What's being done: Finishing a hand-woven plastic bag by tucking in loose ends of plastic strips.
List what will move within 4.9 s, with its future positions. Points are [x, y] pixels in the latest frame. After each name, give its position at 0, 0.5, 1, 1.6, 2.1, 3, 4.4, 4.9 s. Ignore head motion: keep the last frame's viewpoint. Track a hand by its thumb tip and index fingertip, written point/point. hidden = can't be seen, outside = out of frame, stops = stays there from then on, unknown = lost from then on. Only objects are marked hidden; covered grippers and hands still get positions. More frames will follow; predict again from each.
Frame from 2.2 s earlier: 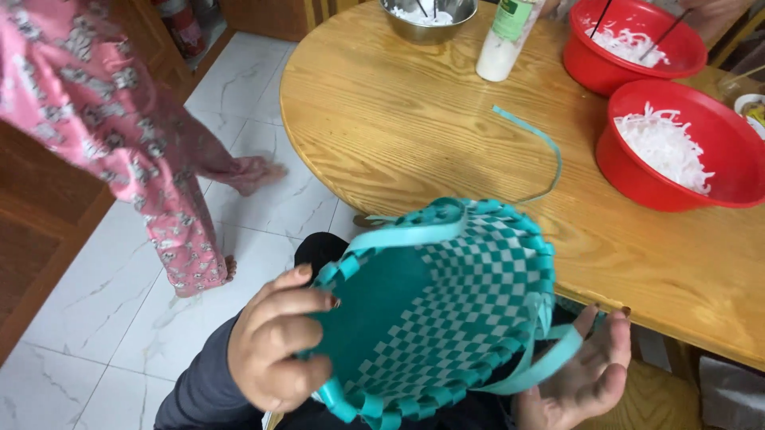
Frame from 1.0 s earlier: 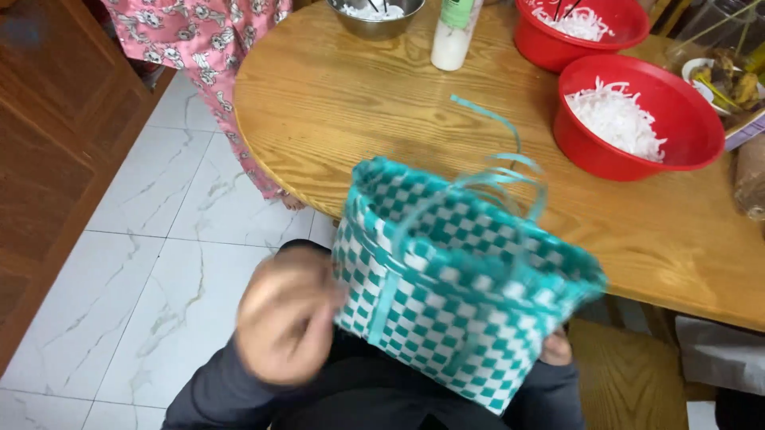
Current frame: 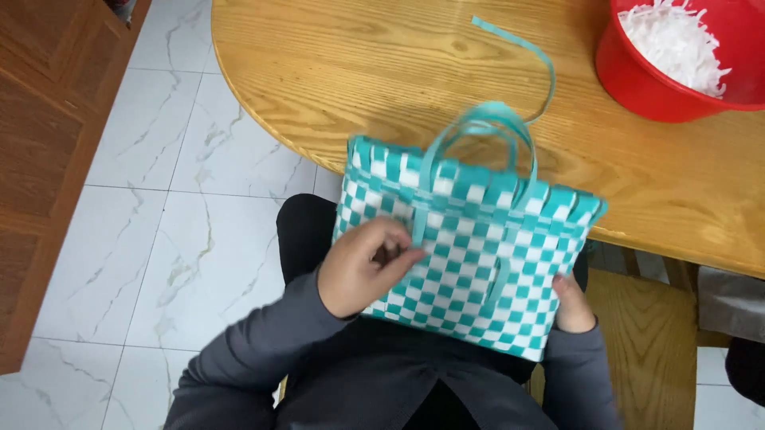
left hand: [418, 252]/[405, 242] [424, 272]/[417, 247] [429, 289]/[416, 279] [423, 281]/[424, 267] [419, 277]/[423, 281] [415, 277]/[422, 278] [425, 214]/[423, 214] [423, 209]/[417, 209]
right hand: [558, 280]/[546, 238] [572, 282]/[625, 235] [446, 229]/[478, 217] [439, 206]/[476, 232] [452, 202]/[479, 230] [446, 261]/[417, 251] [430, 209]/[440, 205] [428, 208]/[441, 203]

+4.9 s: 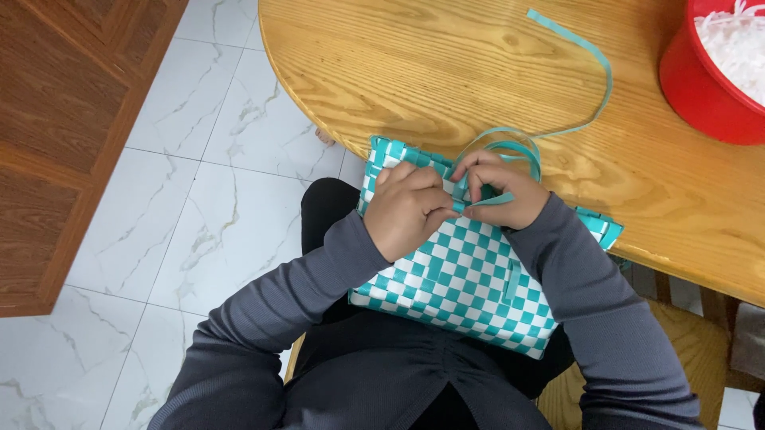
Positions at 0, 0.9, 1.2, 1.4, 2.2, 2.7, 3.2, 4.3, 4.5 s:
left hand: [456, 208]/[450, 207] [447, 211]/[443, 209] [444, 211]/[439, 208] [440, 211]/[436, 207] [446, 231]/[436, 226] [446, 227]/[437, 225] stops
right hand: [461, 207]/[475, 204] [460, 209]/[475, 203] [457, 209]/[473, 203] [456, 222]/[466, 210] [456, 210]/[463, 207] [445, 213]/[433, 207] [449, 216]/[433, 208] [452, 213]/[450, 216] [451, 210]/[447, 214]

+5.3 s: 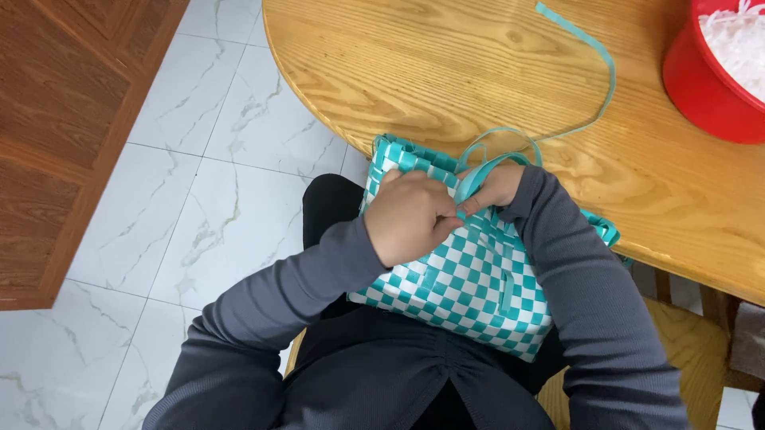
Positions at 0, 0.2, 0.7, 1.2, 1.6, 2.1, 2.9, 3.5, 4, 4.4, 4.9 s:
left hand: [457, 218]/[446, 224] [452, 224]/[443, 230] [457, 228]/[440, 227] [452, 233]/[452, 226] [447, 284]/[451, 247] [448, 277]/[443, 269] [442, 279]/[445, 266] [430, 270]/[434, 252] [420, 262]/[421, 271] [438, 251]/[438, 260] [441, 255]/[445, 253]
right hand: [453, 206]/[446, 207] [452, 208]/[443, 210] [450, 206]/[443, 211] [447, 197]/[441, 208] [449, 215]/[448, 219] [443, 218]/[452, 217] [460, 190]/[454, 198] [455, 197]/[450, 202] [452, 193]/[452, 201] [449, 191]/[453, 204] [455, 193]/[459, 205]

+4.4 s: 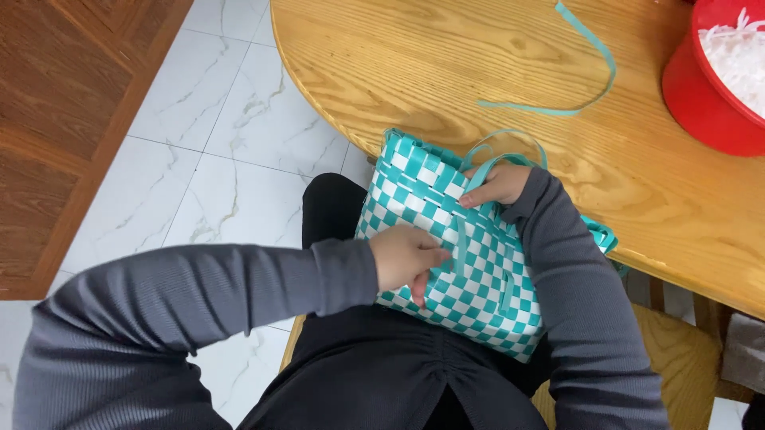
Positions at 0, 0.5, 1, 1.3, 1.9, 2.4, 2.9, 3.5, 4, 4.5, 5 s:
left hand: [443, 252]/[442, 261] [447, 255]/[450, 254] [455, 246]/[450, 246] [447, 242]/[446, 244] [448, 249]/[441, 252] [457, 244]/[447, 248] [449, 253]/[450, 255] [449, 277]/[451, 247] [452, 269]/[443, 256] [461, 241]/[464, 241] [476, 223]/[472, 216]

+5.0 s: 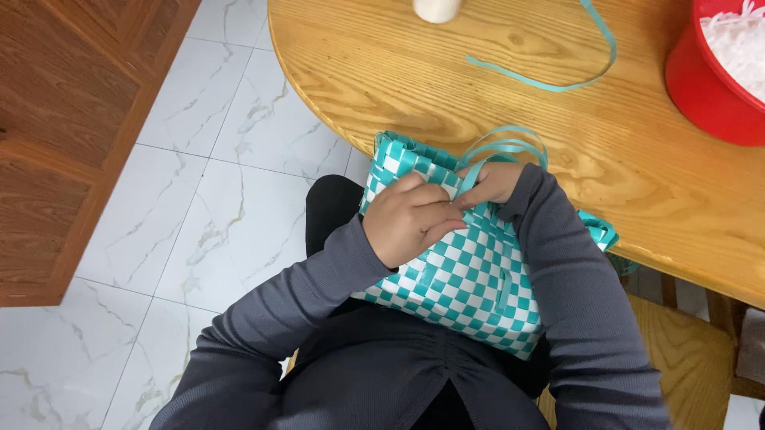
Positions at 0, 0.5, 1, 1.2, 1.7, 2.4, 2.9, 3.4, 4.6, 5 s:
left hand: [465, 221]/[461, 213] [460, 222]/[457, 216] [450, 227]/[445, 227] [456, 229]/[449, 223] [451, 226]/[443, 224] [456, 254]/[439, 250] [437, 285]/[414, 269] [439, 276]/[421, 264] [435, 261]/[438, 261] [444, 248]/[441, 250]
right hand: [447, 201]/[457, 212] [453, 198]/[448, 206] [454, 196]/[452, 204] [448, 198]/[449, 207] [450, 197]/[456, 207] [450, 200]/[461, 211] [447, 199]/[460, 205] [454, 217]/[450, 212] [444, 211]/[441, 211] [442, 212]/[447, 214]

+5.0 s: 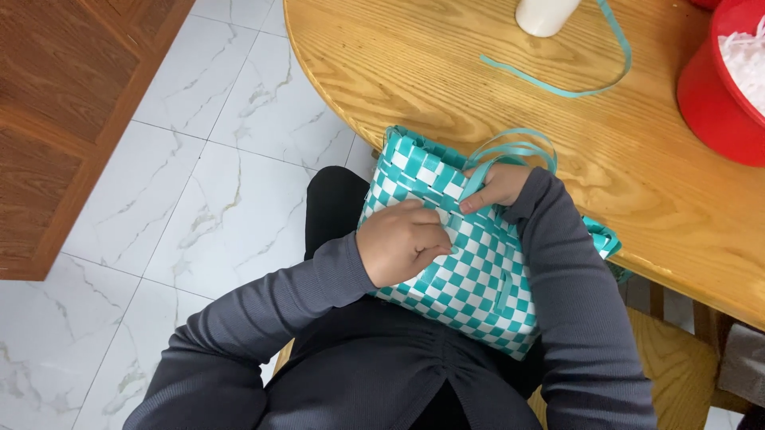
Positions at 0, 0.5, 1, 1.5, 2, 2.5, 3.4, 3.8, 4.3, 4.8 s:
left hand: [452, 245]/[448, 247] [447, 247]/[443, 252] [450, 245]/[440, 250] [443, 251]/[435, 242] [449, 257]/[453, 253] [455, 241]/[448, 245] [443, 246]/[453, 249] [438, 265]/[457, 252] [433, 270]/[447, 249] [442, 254]/[443, 252]
right hand: [449, 209]/[453, 212] [446, 207]/[456, 213] [443, 215]/[447, 198] [438, 211]/[443, 197] [449, 201]/[454, 207] [447, 202]/[447, 205] [454, 203]/[438, 186] [447, 206]/[438, 203] [451, 206]/[435, 205] [452, 207]/[441, 200]

